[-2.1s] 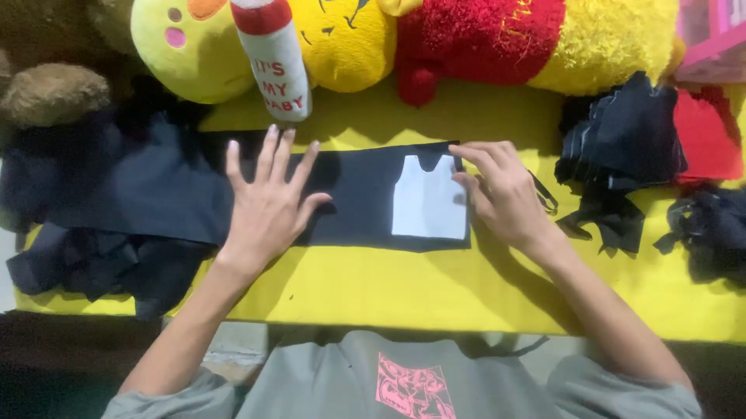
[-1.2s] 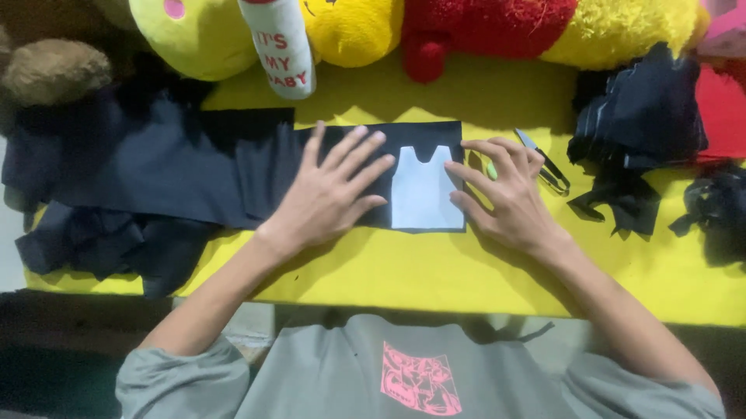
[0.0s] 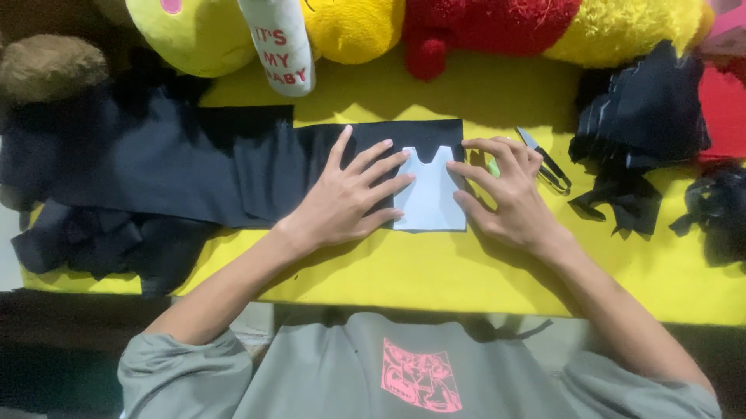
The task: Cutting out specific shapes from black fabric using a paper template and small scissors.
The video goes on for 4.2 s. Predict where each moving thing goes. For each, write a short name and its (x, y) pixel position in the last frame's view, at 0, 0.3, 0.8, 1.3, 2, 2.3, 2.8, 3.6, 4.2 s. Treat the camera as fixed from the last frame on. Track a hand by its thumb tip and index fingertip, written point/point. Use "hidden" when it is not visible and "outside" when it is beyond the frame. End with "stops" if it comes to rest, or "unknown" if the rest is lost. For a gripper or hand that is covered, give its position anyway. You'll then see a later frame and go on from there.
round green tailor's chalk: (493, 166) (493, 166) (493, 166) (493, 166) (497, 161) (464, 148) (458, 145) (457, 138) (436, 142)
left hand: (405, 216)/(413, 182) (405, 215)/(413, 181) (425, 209)/(413, 180) (437, 206)/(447, 172) (432, 213)/(444, 175) (429, 208)/(448, 173) (417, 201)/(442, 171) (416, 202)/(446, 171) (416, 199)/(436, 177)
right hand: (455, 192)/(451, 167) (465, 185)/(452, 167) (453, 193)/(449, 166) (500, 166)/(489, 136) (496, 162)/(506, 142) (464, 148)/(478, 146) (460, 141)/(471, 149) (464, 143)/(474, 141) (449, 139)/(450, 144)

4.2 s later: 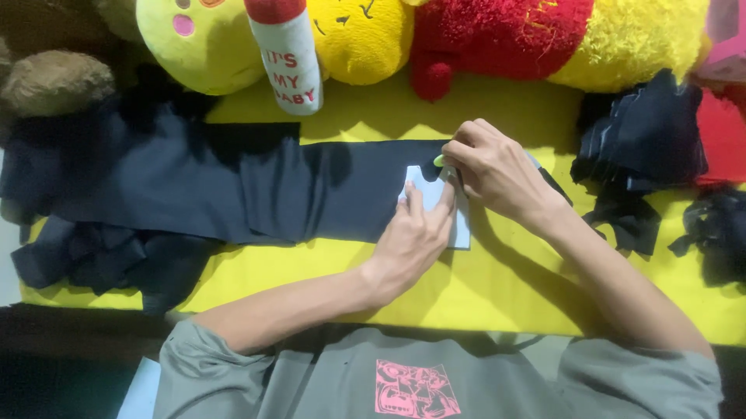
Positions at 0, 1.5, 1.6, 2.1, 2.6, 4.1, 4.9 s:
white paper template: (435, 211) (432, 209) (432, 209) (432, 207) (431, 212) (432, 185) (376, 174)
round green tailor's chalk: (442, 161) (424, 160) (424, 159) (409, 162) hidden hidden (499, 130)
left hand: (421, 217)/(442, 195) (428, 224)/(433, 212) (427, 223)/(432, 213) (426, 222)/(432, 214) (431, 228)/(430, 229) (429, 266)/(434, 272) (428, 221)/(414, 168)
right hand: (455, 158)/(456, 163) (427, 158)/(427, 154) (425, 156)/(426, 153) (411, 153)/(413, 159) (407, 170)/(402, 183) (384, 227)/(375, 237) (505, 128)/(510, 118)

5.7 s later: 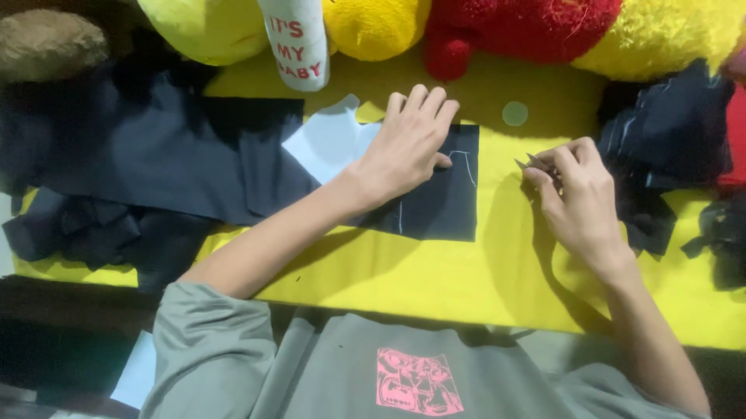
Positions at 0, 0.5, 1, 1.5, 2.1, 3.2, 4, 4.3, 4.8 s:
small black scissors: (543, 172) (524, 173) (497, 188) (499, 196) (490, 191) (479, 188) (482, 189) (488, 173) (480, 182)
left hand: (446, 159)/(443, 119) (454, 159)/(452, 148) (448, 149)/(467, 164) (469, 186)/(479, 176) (455, 178)/(478, 138) (460, 187)/(484, 148) (466, 186)/(484, 139) (466, 181)/(486, 131) (463, 186)/(489, 140)
right hand: (533, 168)/(541, 164) (492, 179)/(496, 156) (468, 188)/(473, 199) (470, 187)/(470, 196) (503, 180)/(472, 198) (486, 188)/(463, 185) (490, 196)/(462, 200) (494, 174)/(468, 182) (489, 186)/(469, 208)

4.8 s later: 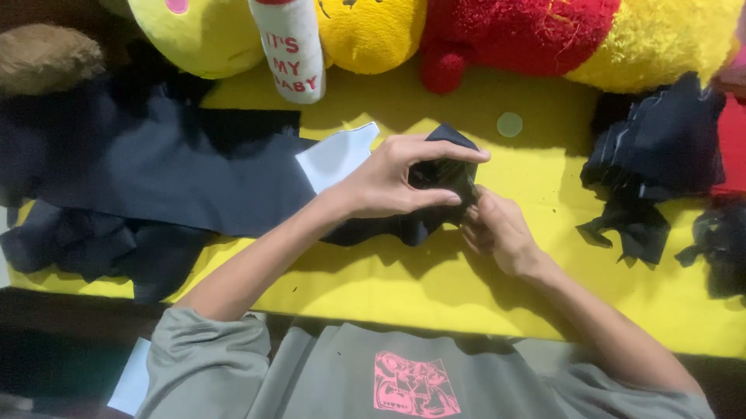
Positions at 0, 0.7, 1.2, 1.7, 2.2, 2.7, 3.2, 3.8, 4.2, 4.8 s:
left hand: (459, 200)/(484, 155) (461, 204)/(482, 157) (463, 214)/(486, 165) (469, 218)/(490, 168) (464, 203)/(483, 167) (464, 205)/(486, 164) (470, 215)/(494, 175) (473, 224)/(497, 180) (474, 224)/(496, 177) (469, 229)/(496, 171)
right hand: (484, 197)/(465, 219) (488, 199)/(460, 219) (486, 205)/(456, 221) (487, 204)/(463, 224) (486, 203)/(465, 227) (485, 206)/(463, 231) (488, 205)/(470, 229) (486, 204)/(470, 231) (486, 207)/(470, 233) (486, 220)/(469, 234)

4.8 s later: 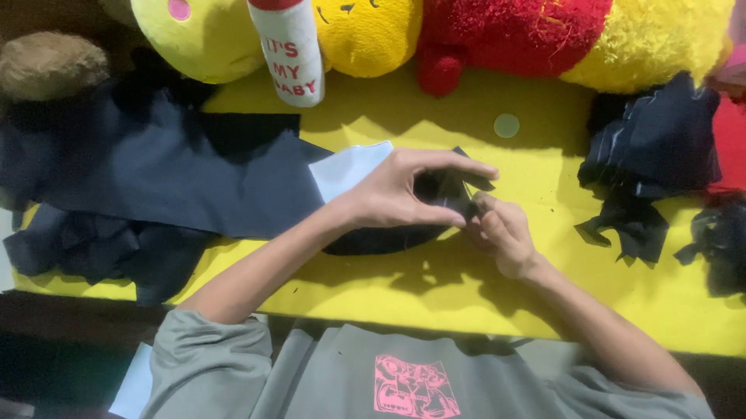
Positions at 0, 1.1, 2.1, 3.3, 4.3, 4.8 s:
small black scissors: (474, 205) (506, 196) (474, 203) (458, 215) stops
left hand: (467, 226)/(492, 168) (442, 177)/(459, 173) (438, 200)/(463, 161) (429, 233)/(471, 194) (435, 240)/(477, 197) (435, 244)/(478, 202)
right hand: (485, 219)/(468, 233) (472, 195)/(470, 194) (482, 213)/(469, 227) (464, 214)/(478, 249) (464, 214)/(485, 248) (462, 220)/(472, 252)

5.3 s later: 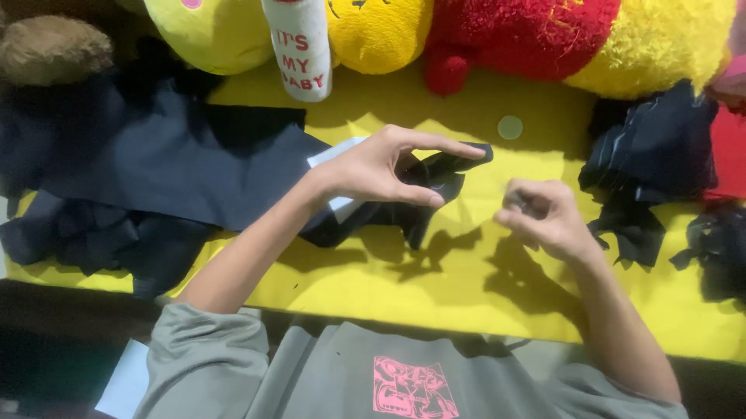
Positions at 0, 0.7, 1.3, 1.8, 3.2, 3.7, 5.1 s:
small black scissors: (519, 205) (493, 188) (486, 184) (500, 178) (506, 172) (525, 176) (457, 224)
left hand: (442, 206)/(480, 153) (426, 189)/(462, 123) (436, 194)/(452, 153) (434, 203)/(440, 197) (445, 196)/(460, 195) (436, 206)/(464, 172) (435, 247)/(475, 206)
right hand: (494, 216)/(501, 215) (471, 208)/(477, 212) (459, 205)/(459, 207) (475, 193)/(474, 205) (482, 179)/(483, 201) (522, 190)/(500, 180) (465, 227)/(484, 262)

